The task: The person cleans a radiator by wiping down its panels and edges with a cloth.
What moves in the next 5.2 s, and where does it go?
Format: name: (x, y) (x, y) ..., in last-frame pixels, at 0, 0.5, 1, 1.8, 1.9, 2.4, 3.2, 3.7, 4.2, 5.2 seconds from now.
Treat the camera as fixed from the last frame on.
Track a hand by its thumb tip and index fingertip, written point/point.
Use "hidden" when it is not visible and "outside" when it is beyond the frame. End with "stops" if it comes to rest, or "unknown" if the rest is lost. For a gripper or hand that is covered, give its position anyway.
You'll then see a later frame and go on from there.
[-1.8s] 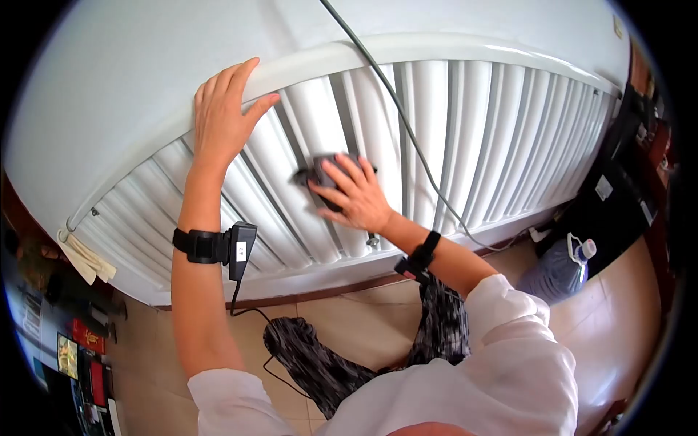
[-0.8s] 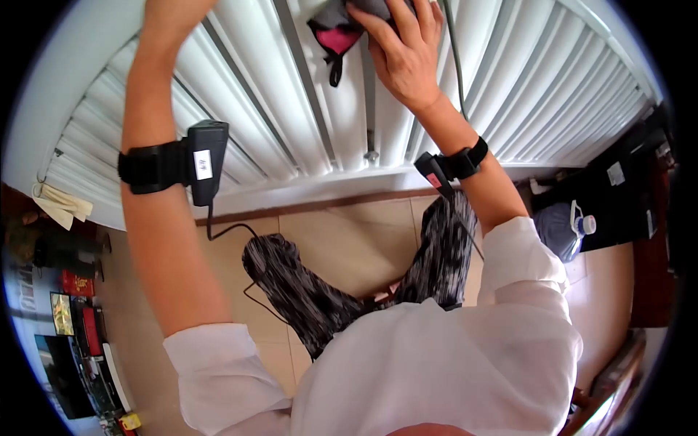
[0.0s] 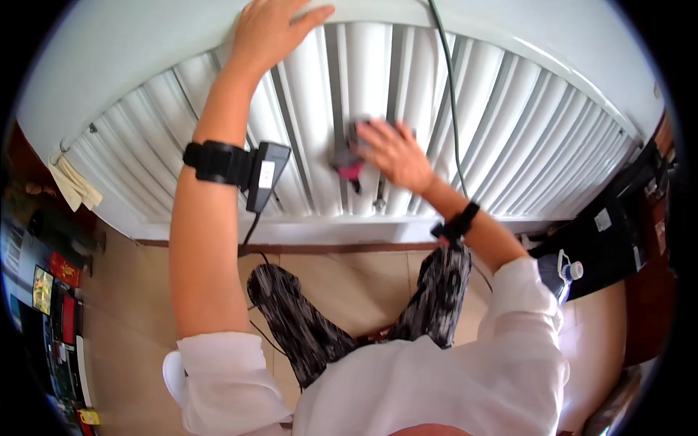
grey and pink cleaning cloth: (353, 150) (343, 183) (336, 207) (336, 177) (344, 195) (230, 36) (333, 122) (491, 54) (445, 98) (450, 160)
grey power cord: (454, 114) (454, 114) (454, 114) (454, 114) (454, 114) (454, 114) (454, 114) (454, 114) (417, 107) (436, 113)

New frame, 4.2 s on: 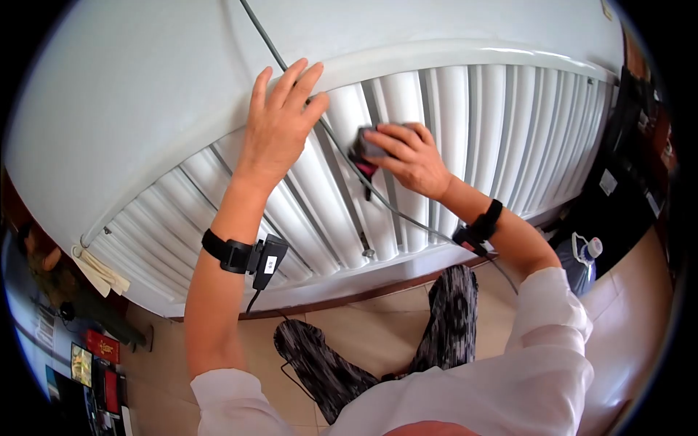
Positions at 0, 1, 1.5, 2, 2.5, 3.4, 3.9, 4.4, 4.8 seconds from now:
grey and pink cleaning cloth: (373, 147) (414, 196) (432, 101) (460, 204) (478, 212) (505, 225) (552, 68) (526, 180) (542, 158)
grey power cord: (351, 166) (365, 165) (376, 167) (373, 169) (376, 175) (374, 180) (384, 171) (393, 180) (389, 179)
left hand: (297, 107)/(320, 96) (372, 67)/(356, 52) (372, 77)/(364, 52) (357, 72)/(354, 44) (361, 72)/(351, 41) (343, 71)/(335, 38) (362, 70)/(362, 40) stops
right hand: (393, 157)/(376, 148) (419, 212)/(417, 210) (440, 110)/(436, 93) (461, 219)/(457, 216) (493, 89)/(507, 70) (507, 227)/(512, 216) (553, 77)/(562, 67) (518, 180)/(535, 175) (528, 145)/(550, 150)

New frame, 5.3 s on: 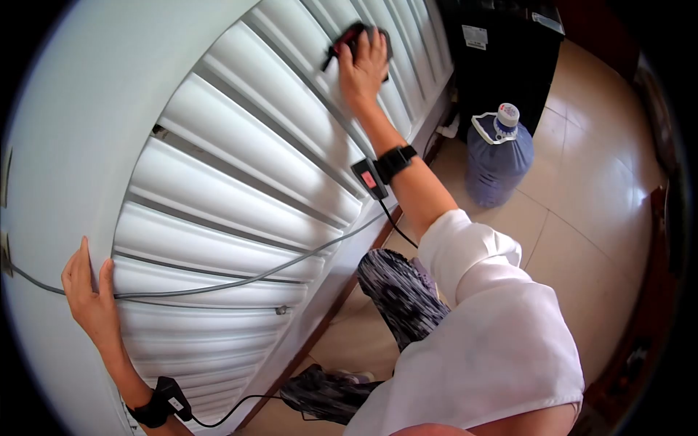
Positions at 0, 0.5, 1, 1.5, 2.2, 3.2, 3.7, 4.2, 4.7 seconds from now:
grey and pink cleaning cloth: (358, 46) (407, 95) (376, 31) (398, 118) (362, 100) (382, 188) (368, 217) (365, 211) (363, 210)
grey power cord: (213, 288) (212, 291) (232, 285) (217, 288) (228, 283) (223, 287) (222, 288) (236, 301) (232, 254)
left hand: (101, 264)/(83, 240) (100, 264)/(81, 241) (97, 265)/(83, 242) (99, 265)/(82, 242) (99, 260)/(84, 238) (110, 259)/(82, 242) (105, 255)/(87, 252) (107, 291)/(90, 282) (239, 369)/(226, 359)
right hand: (340, 49)/(359, 30) (390, 86)/(410, 88) (367, 30)/(381, 13) (387, 118)/(401, 116) (348, 106)/(361, 86) (389, 197)/(379, 178) (373, 218)/(364, 202) (366, 214)/(363, 199) (359, 212)/(366, 190)

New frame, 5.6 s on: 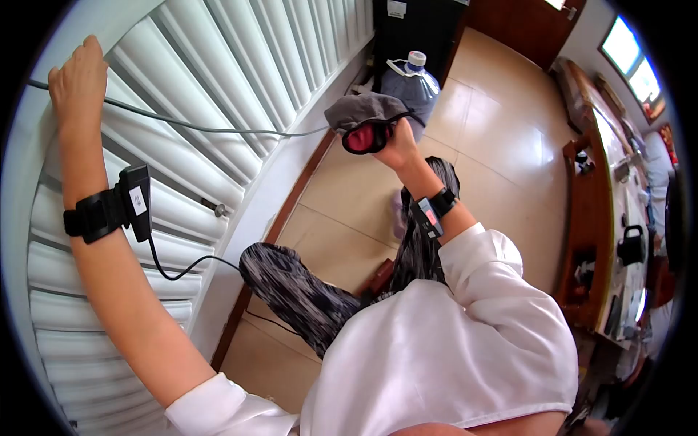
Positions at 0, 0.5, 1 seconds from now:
grey and pink cleaning cloth: (365, 118) (351, 155) (366, 177)
grey power cord: (191, 125) (243, 168) (263, 124)
right hand: (385, 103)/(362, 97) (354, 137)/(338, 146) (371, 160)/(358, 176)

